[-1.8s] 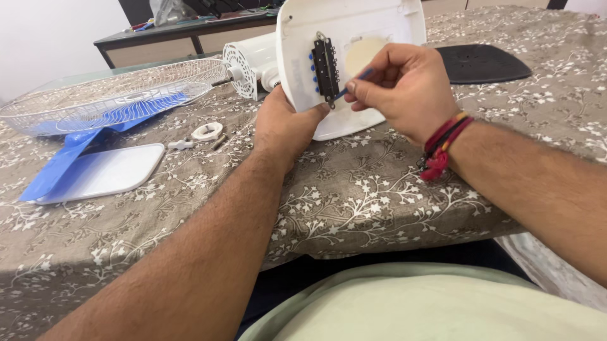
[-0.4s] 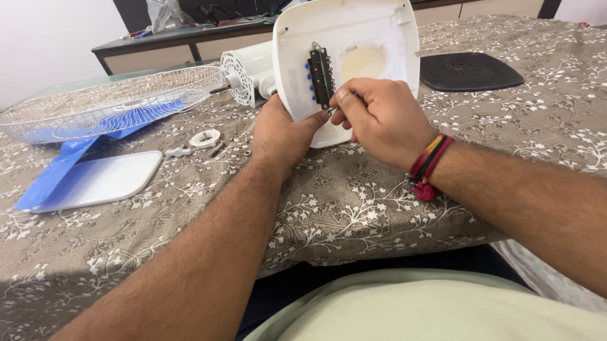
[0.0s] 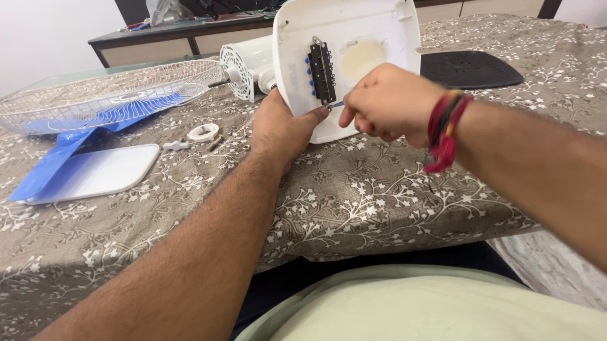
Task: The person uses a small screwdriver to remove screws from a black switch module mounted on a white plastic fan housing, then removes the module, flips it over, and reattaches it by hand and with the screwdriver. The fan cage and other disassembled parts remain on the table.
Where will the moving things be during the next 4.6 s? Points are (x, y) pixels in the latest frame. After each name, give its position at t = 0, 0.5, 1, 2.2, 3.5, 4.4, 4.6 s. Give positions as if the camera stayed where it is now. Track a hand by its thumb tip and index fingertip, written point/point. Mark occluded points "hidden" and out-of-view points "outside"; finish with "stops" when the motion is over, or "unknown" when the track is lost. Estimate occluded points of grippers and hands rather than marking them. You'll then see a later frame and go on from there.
small blue screwdriver: (338, 104) (333, 106) (333, 106) hidden hidden (378, 141) (375, 142)
right hand: (350, 106)/(344, 127) (377, 108)/(370, 105) (347, 108)/(344, 123) (374, 138)/(362, 126) (328, 107)/(337, 107) (380, 142)/(376, 137) (381, 139)/(378, 133)

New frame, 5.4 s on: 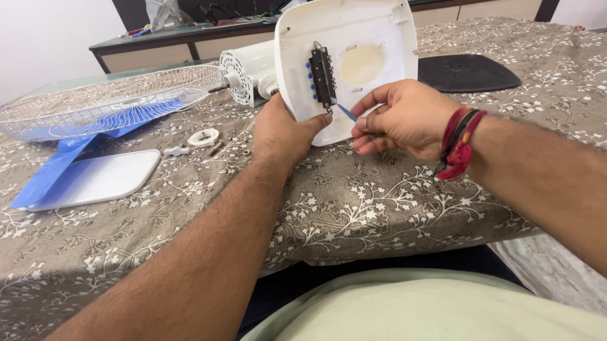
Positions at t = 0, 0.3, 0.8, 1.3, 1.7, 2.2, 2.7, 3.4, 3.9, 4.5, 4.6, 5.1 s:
small blue screwdriver: (349, 115) (351, 125) (349, 126) (350, 122) (348, 104) (353, 103) (345, 110) (346, 113) (341, 115) (342, 106) (344, 113) (351, 150)
right hand: (360, 118)/(353, 116) (355, 127)/(352, 132) (353, 128)/(350, 132) (347, 118)/(348, 125) (357, 109)/(355, 105) (360, 96)/(365, 96) (356, 114)/(362, 118) (357, 123)/(360, 125) (345, 126)/(354, 129) (356, 107)/(362, 107) (360, 115)/(350, 114) (338, 109)/(348, 107)

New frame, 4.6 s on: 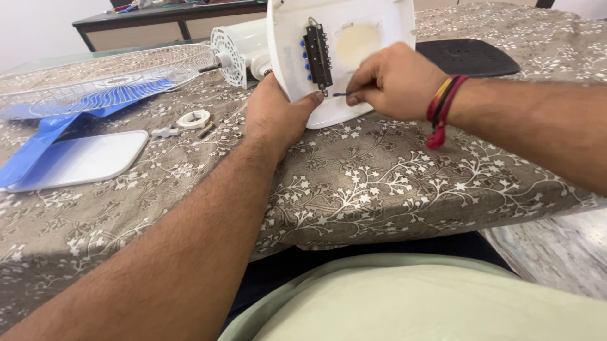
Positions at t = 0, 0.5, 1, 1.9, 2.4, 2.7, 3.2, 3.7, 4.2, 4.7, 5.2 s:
small blue screwdriver: (342, 94) (348, 132) (348, 132) (348, 132) (348, 132) (352, 131) (361, 131) (347, 98) (343, 104) (340, 91) (342, 100)
right hand: (358, 96)/(348, 96) (336, 89)/(346, 88) (325, 92)/(334, 99) (323, 91)/(331, 95) (332, 98)/(338, 89) (360, 135)/(357, 127) (373, 132)/(374, 128) (350, 99)/(347, 107) (345, 106)/(343, 112) (348, 93)/(352, 89) (342, 100)/(342, 109)

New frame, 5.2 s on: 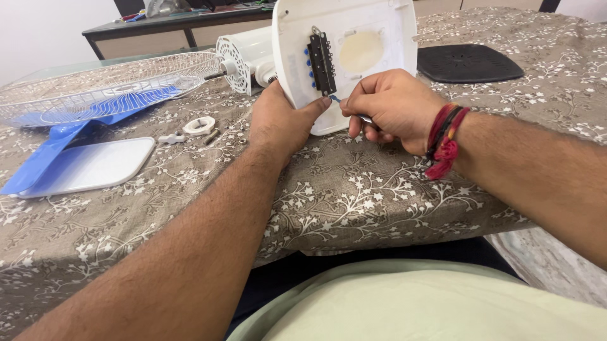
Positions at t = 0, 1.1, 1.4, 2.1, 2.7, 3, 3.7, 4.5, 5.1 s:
small blue screwdriver: (345, 106) (365, 130) stops
left hand: (327, 103)/(305, 90) (324, 103)/(305, 92) (324, 106)/(305, 87) (325, 102)/(307, 84) (322, 94)/(322, 83) (334, 95)/(335, 87) (237, 114)/(235, 110) (224, 105)/(228, 97) (294, 73)/(278, 52)
right hand: (345, 105)/(346, 114) (350, 107)/(353, 106) (334, 100)/(340, 102) (338, 97)/(339, 91) (334, 91)/(329, 96) (336, 91)/(328, 99) (356, 90)/(348, 92) (352, 92)/(345, 90) (316, 77)/(340, 46)

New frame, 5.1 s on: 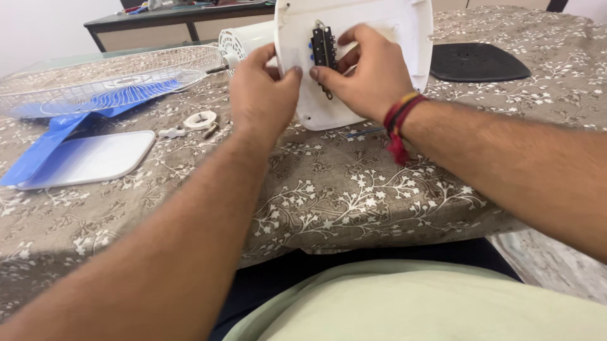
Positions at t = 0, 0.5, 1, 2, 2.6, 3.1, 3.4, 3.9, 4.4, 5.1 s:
white plastic fan base housing: (354, 52) (354, 39) (341, 33) (354, 42) (347, 47) stops
black switch module with blue buttons: (323, 55) (345, 61) (378, 45) (369, 55) (368, 64) (356, 93) (332, 75) (334, 83) (334, 88) (329, 89)
left hand: (298, 70)/(282, 48) (306, 72)/(285, 59) (281, 78)/(243, 39) (314, 99)/(291, 92) (303, 79)/(272, 51) (347, 106)/(345, 63) (330, 97)/(326, 62) (334, 109)/(329, 66) (333, 109)/(330, 76) (329, 106)/(327, 77)
right hand: (319, 74)/(344, 43) (351, 74)/(351, 49) (390, 44)/outside (384, 35)/(354, 34) (379, 34)/(345, 51) (372, 48)/(350, 83) (362, 65)/(345, 54) (350, 90)/(342, 64) (344, 111)/(331, 74) (347, 96)/(335, 69)

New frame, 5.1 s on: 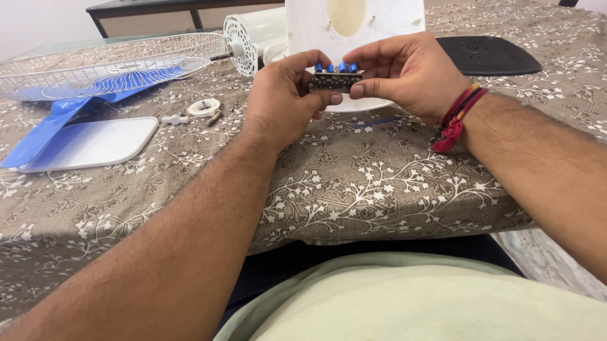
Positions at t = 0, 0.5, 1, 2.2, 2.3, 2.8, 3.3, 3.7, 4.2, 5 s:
white plastic fan base housing: (355, 38) (355, 38) (349, 39) (352, 41) (353, 41) (354, 35) (348, 32) (366, 32) (452, 6) (439, 13)
black switch module with blue buttons: (337, 80) (341, 66) (350, 55) (348, 73) (349, 71) (352, 69) (433, 42) (426, 56) (418, 72) (418, 72)
left hand: (335, 98)/(333, 68) (300, 60)/(273, 39) (295, 80)/(288, 68) (295, 61)/(294, 46) (296, 60)/(296, 47) (296, 60)/(292, 51) (305, 81)/(293, 71) (295, 44)/(293, 43) (271, 31)/(257, 24) (280, 36)/(306, 58)
right hand: (354, 88)/(342, 59) (360, 76)/(356, 49) (362, 73)/(366, 52) (350, 85)/(351, 60) (346, 85)/(349, 58) (358, 80)/(349, 57) (424, 58)/(441, 39) (409, 40)/(410, 25) (461, 28)/(419, 35) (456, 24)/(447, 21)

